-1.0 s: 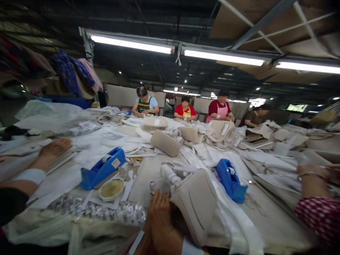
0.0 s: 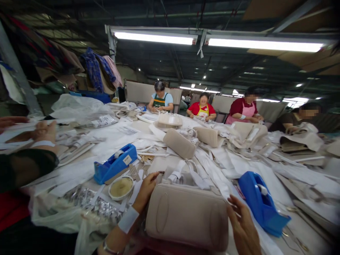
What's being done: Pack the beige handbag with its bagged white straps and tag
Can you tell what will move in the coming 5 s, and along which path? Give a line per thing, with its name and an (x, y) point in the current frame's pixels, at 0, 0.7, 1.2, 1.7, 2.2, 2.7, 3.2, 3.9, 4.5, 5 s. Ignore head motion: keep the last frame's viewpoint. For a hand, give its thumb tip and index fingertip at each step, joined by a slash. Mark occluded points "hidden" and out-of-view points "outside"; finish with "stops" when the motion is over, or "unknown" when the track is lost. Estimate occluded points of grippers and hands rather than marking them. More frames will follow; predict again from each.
beige handbag: (187, 214) (184, 199) (184, 208) (188, 215) (188, 205) (187, 205) (183, 209) (178, 212) (171, 212) (173, 212)
left hand: (160, 180)/(161, 175) (186, 169)/(190, 162) (185, 159)/(182, 162) (152, 179)/(159, 181) (160, 180)/(165, 177) (165, 189)/(163, 180) (165, 191)/(163, 184) (163, 193)/(160, 185) (151, 202)/(157, 201) (160, 202)/(162, 204)
right hand: (227, 205)/(228, 197) (186, 168)/(185, 163) unknown

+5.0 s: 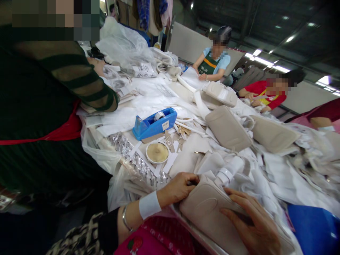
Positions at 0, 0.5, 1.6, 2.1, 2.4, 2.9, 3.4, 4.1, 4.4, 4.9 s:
beige handbag: (218, 212) (227, 216) (249, 215) (217, 195) (233, 210) (230, 210) (228, 206) (224, 208) (224, 207) (222, 202)
left hand: (201, 190)/(201, 192) (213, 193)/(209, 179) unknown
right hand: (225, 208)/(228, 201) (225, 204)/(228, 200) outside/(268, 240) (299, 241)/(291, 222) (272, 217)/(284, 197) (269, 214)/(286, 201) (267, 208)/(289, 201) (259, 202)/(266, 191) (260, 203)/(263, 190) (258, 201)/(260, 187)

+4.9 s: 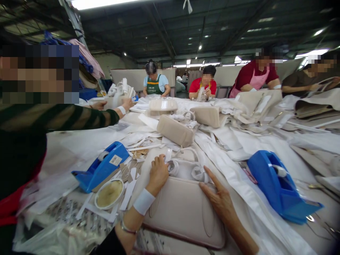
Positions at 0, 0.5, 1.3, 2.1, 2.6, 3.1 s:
beige handbag: (183, 205) (185, 208) (180, 207) (176, 203) (174, 198) (172, 193)
left hand: (165, 165)/(165, 159) (184, 180)/(187, 168) (175, 179)/(178, 161) unknown
right hand: (203, 184)/(206, 168) (204, 180)/(206, 168) (177, 172)/(178, 160) (175, 174)/(177, 164) stops

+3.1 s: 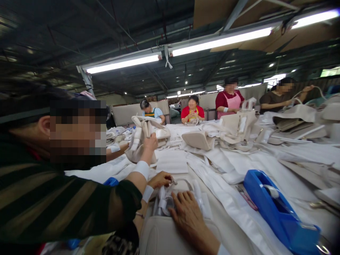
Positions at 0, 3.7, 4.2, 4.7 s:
beige handbag: (169, 234) (186, 196) (187, 201) (179, 208)
left hand: (173, 178)/(171, 181) (183, 176)/(184, 183) stops

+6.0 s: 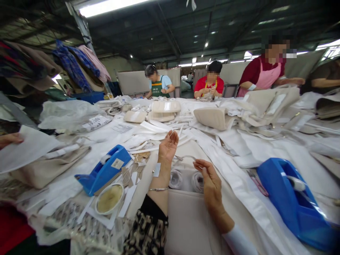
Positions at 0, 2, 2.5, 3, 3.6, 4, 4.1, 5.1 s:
brown hang tag with string: hidden hidden hidden (165, 125) (199, 140) (197, 142) (196, 143) (188, 152)
right hand: (203, 167)/(198, 162) (140, 161)/(143, 158) (139, 146)/(139, 148) (167, 124)/(172, 126) (204, 140)/(205, 141) (200, 142)/(202, 144) (200, 142)/(202, 144) (201, 136)/(192, 143)

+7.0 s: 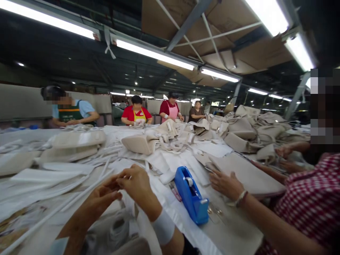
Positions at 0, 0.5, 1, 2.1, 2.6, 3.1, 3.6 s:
beige handbag: (117, 241) (117, 241) (117, 241) (117, 241) outside (115, 251) (114, 243)
brown hang tag with string: (135, 209) (121, 192) (110, 207) (120, 202) (140, 170) hidden hidden
left hand: (119, 193)/(122, 175) (114, 183)/(109, 183) (91, 185)/(93, 177) (88, 182)/(88, 183) (112, 207)/(114, 213) (108, 212)/(119, 205) (108, 214)/(114, 206)
right hand: (120, 180)/(118, 179) (102, 188)/(110, 175) (92, 191)/(103, 193) (105, 191)/(109, 198) (135, 171)/(136, 174) (122, 200)/(125, 202) unknown

